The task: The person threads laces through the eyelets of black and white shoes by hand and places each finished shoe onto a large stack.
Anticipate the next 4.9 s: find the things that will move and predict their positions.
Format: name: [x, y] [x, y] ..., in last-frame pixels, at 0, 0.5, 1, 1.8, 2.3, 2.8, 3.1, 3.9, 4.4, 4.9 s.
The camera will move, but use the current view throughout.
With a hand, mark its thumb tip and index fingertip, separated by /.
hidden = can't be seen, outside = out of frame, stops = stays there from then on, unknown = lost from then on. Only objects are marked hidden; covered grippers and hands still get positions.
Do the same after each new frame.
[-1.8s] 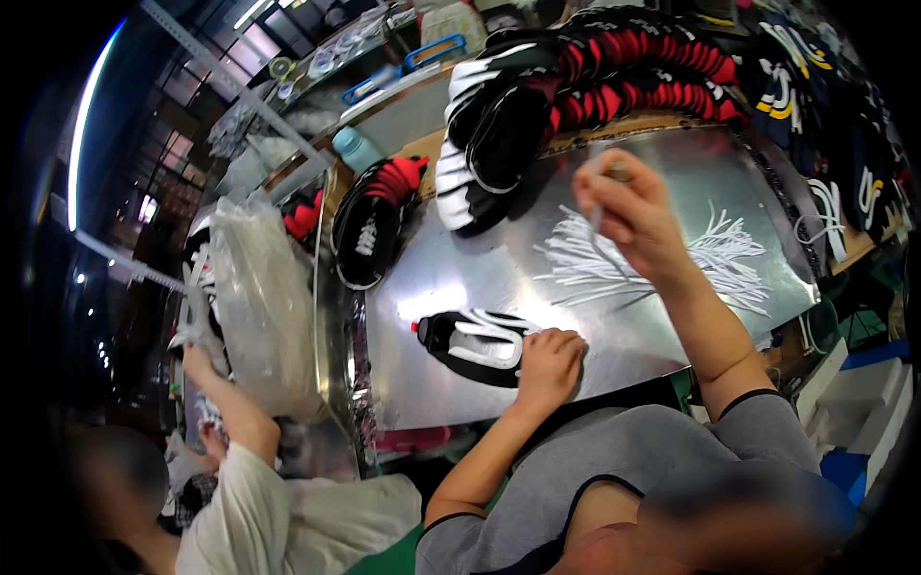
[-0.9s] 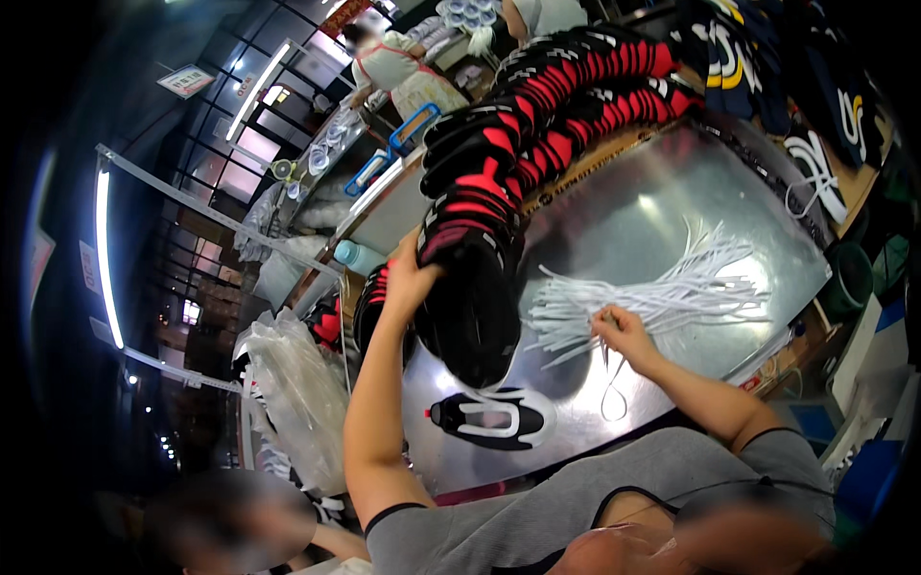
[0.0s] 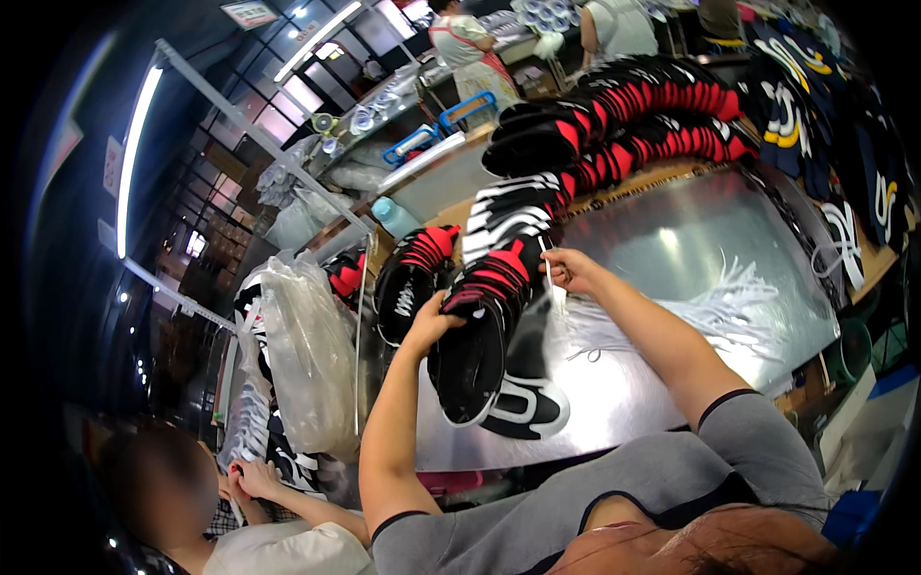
black and white shoe upper: [524, 407] [524, 407] [524, 407] [516, 435] [507, 395] [500, 399] [502, 400] [519, 386] [510, 393] [501, 387]
white shoelace: [550, 285] [536, 276] [544, 330] [554, 431] [550, 409] [548, 409] [551, 410] [550, 391] [520, 397] [540, 399]
small lacing hook tool: hidden hidden [637, 210] [545, 392] [558, 385] hidden hidden hidden hidden [559, 398]
stack of black, red and white shoe uppers: [479, 323] [473, 332] [504, 280] [493, 293] stops
left hand: [462, 322]/[460, 297] [453, 327]/[440, 308] [485, 270]/[477, 244] [512, 409]/[527, 424] [521, 389]/[539, 382] [523, 396]/[531, 388] [531, 398]/[535, 388] [543, 389]/[548, 382] [516, 406]/[514, 395] [524, 415]/[522, 403]
right hand: [540, 254]/[549, 258] [501, 223]/[503, 226] [629, 223]/[629, 224] [530, 399]/[531, 399] [541, 392]/[543, 396] [544, 399]/[544, 395] [550, 395]/[552, 394] [564, 357]/[561, 336] [548, 363]/[547, 340] [537, 406]/[546, 411]

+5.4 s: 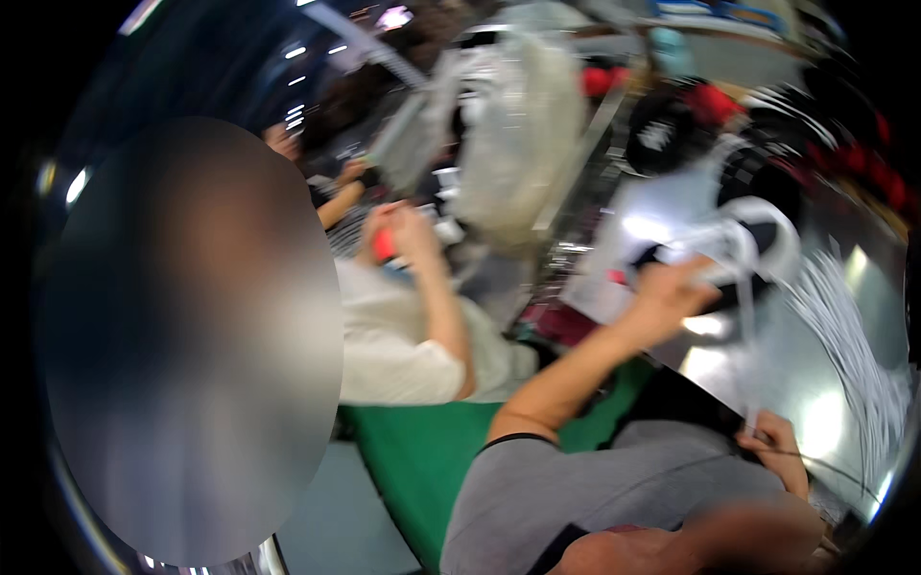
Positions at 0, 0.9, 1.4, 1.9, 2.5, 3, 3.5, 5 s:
black and white shoe upper: [715, 262] [694, 324] [693, 315] [696, 315] [693, 319] [706, 322] [712, 330] [749, 334]
white shoelace: [747, 316] [732, 325] [732, 314] [726, 317] [728, 315] [743, 363] [727, 365] [641, 276]
small lacing hook tool: [752, 336] [753, 323] [744, 321] [735, 348] hidden hidden hidden hidden
left hand: [705, 295]/[706, 270] [699, 335]/[703, 322] [725, 331]/[712, 330] [722, 330]/[710, 327] [711, 347]/[717, 330] [706, 356]/[720, 351] [724, 363]/[723, 363] [558, 226]/[559, 225]
right hand: [742, 443]/[744, 438] [734, 322]/[736, 315] [732, 319]/[739, 306] [732, 355]/[735, 348] [726, 346]/[735, 332] [801, 327]/[801, 324] [752, 341]/[768, 326] [789, 351]/[797, 343]

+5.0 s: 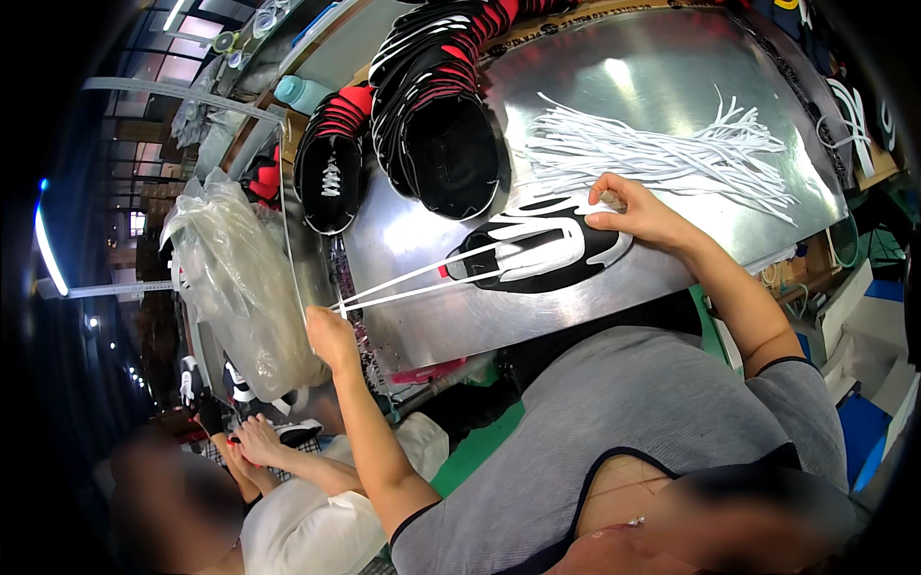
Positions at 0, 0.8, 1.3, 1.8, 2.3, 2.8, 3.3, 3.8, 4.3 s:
black and white shoe upper: [537, 249] [536, 244] [524, 254] [517, 262] [515, 263] [513, 264] [514, 275] [509, 262] [510, 263]
white shoelace: [424, 280] [542, 206] [550, 245] [543, 261] [539, 262] [537, 261] [419, 300] [526, 259] [530, 257]
small lacing hook tool: hidden [574, 210] [572, 222] hidden hidden hidden hidden hidden [543, 278]
left hand: [329, 311]/[329, 310] [542, 218]/[538, 212] [525, 239]/[531, 246] [526, 255]/[524, 252] [526, 264]/[528, 261] [523, 265]/[523, 257] [326, 354]/[326, 355] [524, 283]/[513, 280] [529, 283]/[516, 277]
right hand: [589, 222]/[594, 206] [550, 229]/[542, 216] [552, 231]/[550, 211] [553, 260]/[558, 247] [549, 260]/[553, 253] [530, 234]/[531, 223] [525, 225]/[527, 218] [554, 255]/[548, 244] [550, 280]/[549, 267]

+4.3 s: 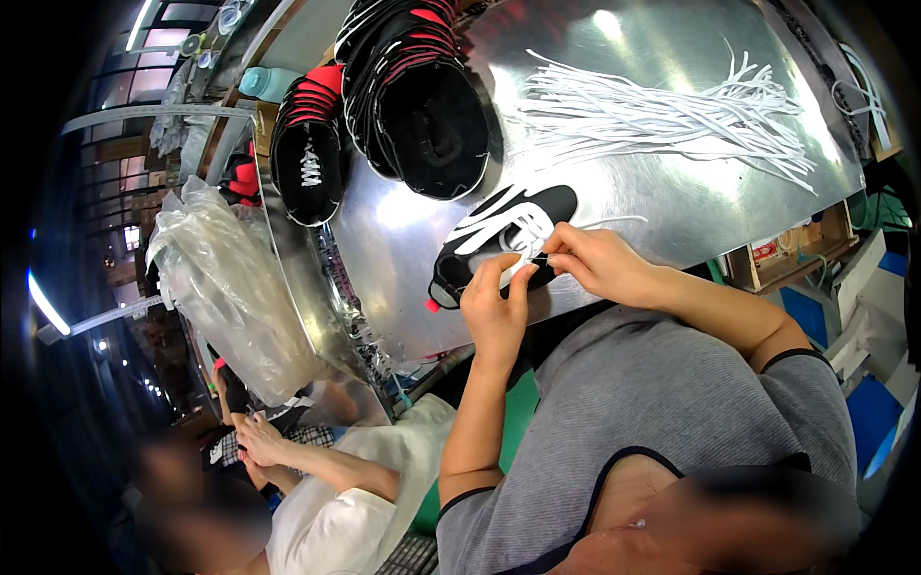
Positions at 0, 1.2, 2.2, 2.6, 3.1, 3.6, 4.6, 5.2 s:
black and white shoe upper: [507, 244] [526, 272] [525, 257] [525, 258] [513, 239] [504, 234] [511, 243] [513, 256]
white shoelace: [528, 237] [544, 261] [542, 250] [541, 246] [536, 230] [535, 251] [534, 225] [549, 262]
small lacing hook tool: [544, 259] [538, 226] hidden hidden [612, 329] [588, 298] [568, 248] [605, 206]
left hand: [529, 266]/[514, 261] [540, 274]/[488, 243] [529, 269]/[512, 249] [491, 261]/[481, 241] [525, 257]/[512, 255] [518, 262]/[507, 249] [538, 253]/[521, 250] [541, 279]/[537, 275]
right hand: [552, 260]/[550, 246] [524, 244]/[523, 237] [533, 267]/[512, 225] [573, 244]/[577, 225] [610, 332]/[599, 323] [572, 321]/[575, 323] [571, 255]/[575, 244] [581, 240]/[578, 219]

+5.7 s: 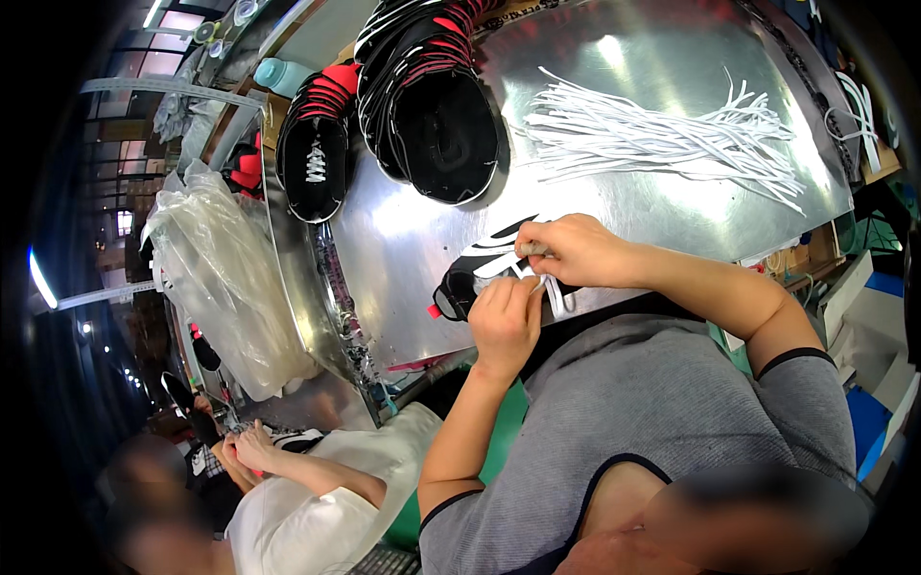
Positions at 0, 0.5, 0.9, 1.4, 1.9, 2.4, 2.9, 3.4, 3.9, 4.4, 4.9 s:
black and white shoe upper: [501, 269] [518, 279] [509, 283] [521, 273] [494, 283] [495, 279] [486, 280] [499, 267] [480, 265] [482, 265] [493, 271]
white shoelace: [544, 285] [548, 268] [544, 277] [553, 274] [510, 280] [511, 271] [486, 271] [477, 277] [489, 256] [495, 256] [504, 262]
small lacing hook tool: [535, 249] [558, 220] [539, 237] hidden hidden hidden hidden hidden [536, 300] [532, 283] hidden
left hand: [538, 289]/[534, 283] [528, 279]/[490, 246] [529, 269]/[501, 254] [533, 270]/[507, 251] [506, 275]/[485, 246] [516, 270]/[483, 231] [517, 264]/[496, 235] [496, 259]/[482, 238] [496, 307]/[473, 276] [502, 288]/[482, 280] [515, 301]/[504, 286]
right hand: [534, 263]/[525, 248] [537, 238]/[536, 227] [530, 249]/[528, 235] [555, 263]/[562, 253] [549, 238]/[545, 233] [535, 238]/[530, 231] [534, 253]/[510, 250] [539, 301]/[515, 302] [536, 307]/[500, 287] [530, 289]/[534, 276] [525, 286]/[528, 276]

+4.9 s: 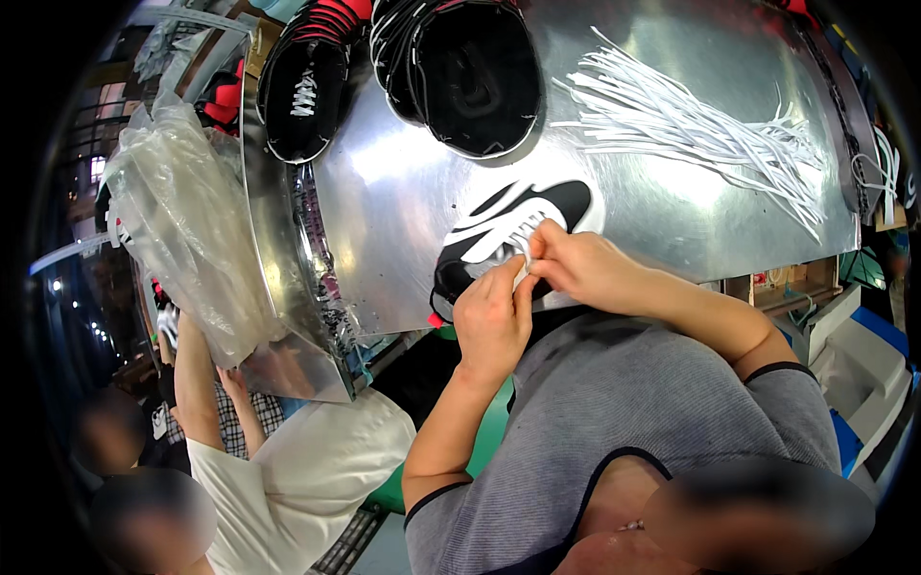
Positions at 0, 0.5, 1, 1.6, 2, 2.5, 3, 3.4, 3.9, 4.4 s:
black and white shoe upper: [511, 241] [521, 257] [543, 254] [294, 165] [297, 70] [303, 78] stops
white shoelace: [528, 234] [545, 249] [567, 252] [294, 189] [297, 66] [301, 77] stops
small lacing hook tool: hidden hidden hidden hidden [673, 88] [618, 43] [668, 59] [763, 110] [635, 154] [557, 188]
black and white shoe upper: hidden hidden [477, 81] [477, 81] [477, 81] [476, 88] [427, 118] [393, 150] [499, 238] [496, 244]
white shoelace: hidden hidden hidden hidden hidden [602, 43] [621, 88] [651, 197] [756, 332] [586, 255]
left hand: [529, 277]/[519, 260] [531, 291]/[518, 284] [501, 318]/[473, 305] [343, 116]/[316, 131] [357, 30]/[321, 18] [460, 122]/[414, 102] [414, 156]/[372, 151] [349, 194]/[342, 201] [539, 246]/[520, 227] [501, 202]/[521, 212]
right hand: [543, 263]/[547, 251] [551, 205]/[547, 186] [583, 196]/[571, 185] [625, 117]/[625, 115] [662, 91]/[666, 86] [611, 52]/[618, 48] outside [747, 115]/[742, 112] [762, 248]/[748, 255] [533, 198]/[529, 202]

